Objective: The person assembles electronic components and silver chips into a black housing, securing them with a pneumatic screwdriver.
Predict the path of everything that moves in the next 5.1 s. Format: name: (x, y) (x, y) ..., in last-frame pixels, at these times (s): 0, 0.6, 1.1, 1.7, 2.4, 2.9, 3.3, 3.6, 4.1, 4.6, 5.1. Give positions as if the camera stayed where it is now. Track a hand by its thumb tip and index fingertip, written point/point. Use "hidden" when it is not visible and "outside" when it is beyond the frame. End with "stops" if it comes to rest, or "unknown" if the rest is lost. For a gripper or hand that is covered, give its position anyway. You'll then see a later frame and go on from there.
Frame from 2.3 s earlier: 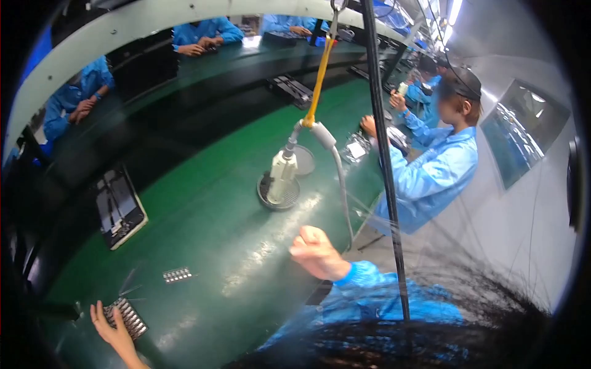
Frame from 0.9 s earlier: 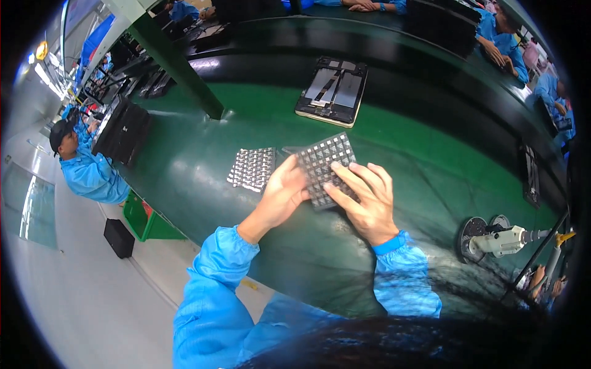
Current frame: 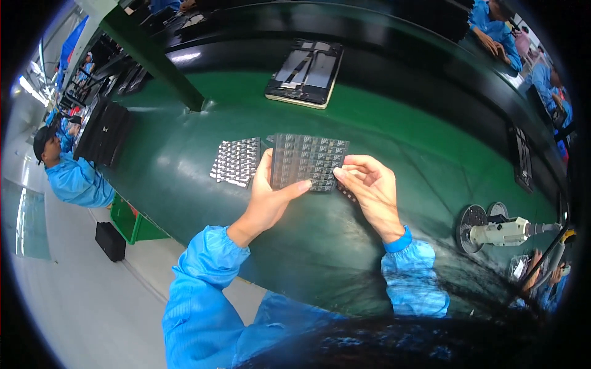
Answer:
large sheet of silver chips: (309, 163) (350, 236) (367, 255) (369, 260) (371, 264) (370, 261) (366, 265) (364, 266) (363, 270) (360, 268) (358, 273)
left hand: (306, 183)/(293, 152) (338, 225)/(331, 212) (360, 282)/(365, 245) (363, 283)/(367, 251) (366, 286)/(372, 259) (369, 293)/(377, 276) (365, 296)/(374, 278) (364, 296)/(372, 276) (364, 298)/(373, 282) (364, 295)/(370, 281) (362, 300)/(370, 286)
right hand: (341, 174)/(342, 158) (343, 209)/(344, 202) (355, 228)/(357, 220) (351, 239)/(359, 228) (375, 239)/(367, 227) (374, 247)/(372, 234) (372, 248)/(369, 237) (369, 249)/(369, 237) (368, 251)/(367, 240) (364, 255)/(364, 240) (360, 257)/(365, 247)

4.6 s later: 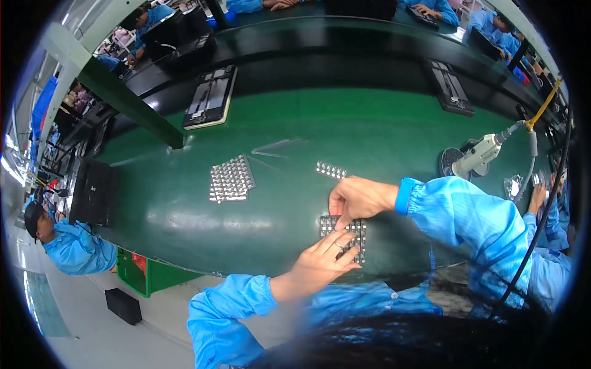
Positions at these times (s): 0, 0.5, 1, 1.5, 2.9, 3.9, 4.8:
left hand: (357, 265)/(356, 249) (357, 271)/(358, 254) (353, 268)/(355, 251) (358, 273)/(359, 254) (335, 241)/(328, 229) (336, 238)/(328, 224) (332, 228)/(318, 199)
right hand: (341, 227)/(338, 214) (340, 230)/(341, 220) (344, 224)/(339, 211) (358, 229)/(352, 217) (357, 227)/(355, 216) (356, 232)/(351, 223) (363, 219)/(361, 208)

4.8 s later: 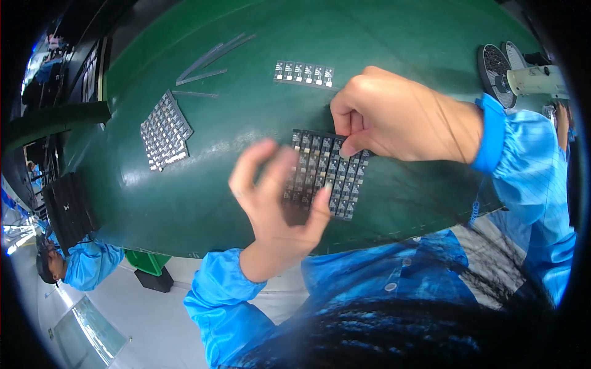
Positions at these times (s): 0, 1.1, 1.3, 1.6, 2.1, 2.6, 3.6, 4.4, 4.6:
large sheet of silver chips: (326, 174) (323, 175) (324, 174) (326, 175) (309, 195) (264, 176) (270, 189) (308, 210) (308, 211)
thin circuit board edge strip: hidden hidden hidden (345, 108) (372, 68) stops
left hand: (308, 176)/(266, 137) (356, 208)/(358, 178) (358, 206)/(358, 177) (353, 208)/(354, 179) (322, 205)/(270, 166) (276, 205)/(286, 191) (258, 196)/(228, 154) (308, 238)/(270, 162) (309, 240)/(268, 162)
right hand: (360, 151)/(354, 132) (371, 145)/(360, 137) (372, 145)/(362, 135) (367, 124)/(364, 109) (365, 181)/(347, 154) (387, 148)/(378, 138) (406, 145)/(404, 142) (356, 178)/(324, 138) (357, 176)/(322, 137)

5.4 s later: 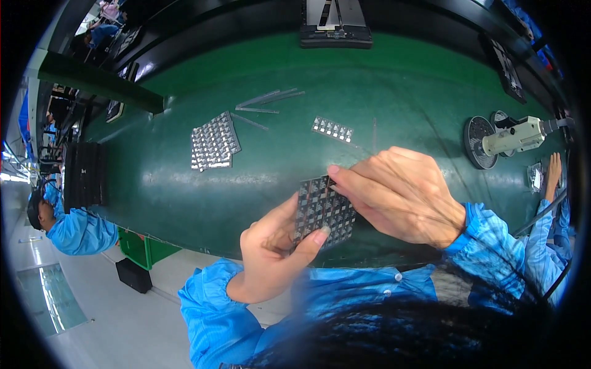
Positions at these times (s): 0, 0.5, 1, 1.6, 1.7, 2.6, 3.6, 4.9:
large sheet of silver chips: (326, 211) (326, 214) (320, 209) (320, 202) (317, 199) (313, 199) (304, 202) (301, 195)
left hand: (320, 233)/(306, 185) (322, 235)/(307, 186) (316, 229)/(301, 178) (315, 228)/(295, 180) (309, 223)/(288, 175) (315, 231)/(299, 189) (307, 237)/(285, 194) (307, 231)/(283, 184)
right hand: (353, 195)/(345, 170) (351, 191)/(344, 170) (365, 178)/(343, 164) (350, 203)/(342, 180) (355, 201)/(351, 177) (343, 190)/(324, 178) (332, 205)/(323, 187) (339, 212)/(311, 179)

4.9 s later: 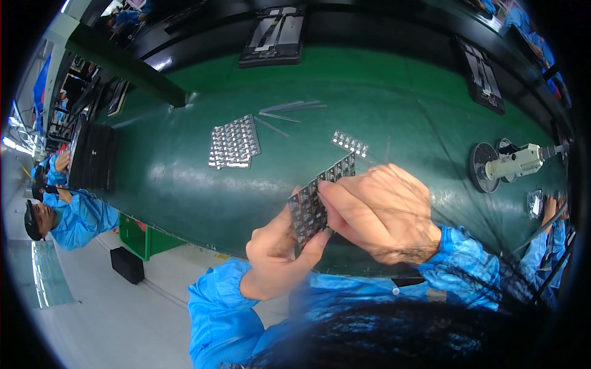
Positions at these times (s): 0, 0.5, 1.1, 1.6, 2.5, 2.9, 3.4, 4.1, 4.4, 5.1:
large sheet of silver chips: (319, 200) (317, 198) (304, 175) stops
black tablet housing: (274, 37) (274, 37) (274, 37) (274, 37) (248, 33) (373, 116) (419, 163) stops
pneumatic screwdriver: (514, 163) (514, 163) (514, 163) (514, 163) (514, 163) (514, 163) (530, 203) (536, 195) (531, 196) (533, 202)
short strip of silver chips: (350, 144) (350, 144) (350, 144) (350, 144) (350, 144) (350, 144) (350, 144) (344, 119) (341, 111) (339, 118)
thin circuit board edge strip: (388, 149) (388, 149) hidden hidden (348, 111) (328, 113) (303, 115) stops
left hand: (321, 234)/(303, 188) (320, 232)/(297, 181) (307, 205)/(283, 160) (245, 78)/(214, 50) (218, 80)/(224, 71) (335, 188)/(311, 155) (359, 178)/(357, 140) (354, 137)/(353, 131) (354, 128)/(354, 122) (393, 199)/(390, 189)
right hand: (355, 217)/(337, 184) (343, 202)/(334, 176) (380, 113)/(395, 122) (346, 151)/(365, 123) (360, 118)/(362, 116) (458, 168)/(466, 163) (499, 192)/(513, 164) (516, 192)/(511, 182) (513, 191)/(508, 182) (518, 198)/(511, 187)

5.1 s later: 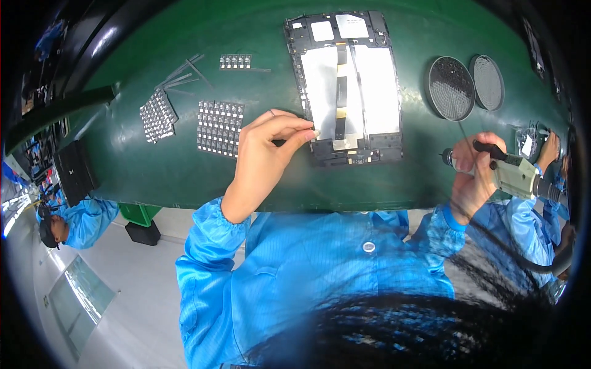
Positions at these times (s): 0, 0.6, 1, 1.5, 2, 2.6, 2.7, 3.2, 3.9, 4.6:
pneumatic screwdriver: (505, 173) (520, 168) (511, 161) (510, 161) (510, 159) (530, 147) (530, 141) (515, 133) (515, 133) (511, 150)
small chip board: (315, 132) (307, 128) (311, 129) (311, 131) (312, 130) (301, 131) (301, 131) (295, 135) (296, 129) (312, 120)
left hand: (311, 134)/(306, 124) (306, 135)/(298, 119) (307, 136)/(302, 124) (313, 141)/(301, 121) (315, 141)/(304, 123) (302, 134)/(292, 115) (302, 137)/(291, 117) (295, 139)/(282, 117) (294, 137)/(283, 118) (315, 132)/(300, 110)
right hand: (486, 154)/(480, 131) (514, 146)/(506, 130) (498, 146)/(490, 123) (498, 146)/(489, 122) (495, 144)/(489, 121) (508, 115)/(517, 109) (506, 112)/(515, 106) (484, 116)/(493, 111) (484, 117)/(492, 111) (506, 156)/(505, 96)

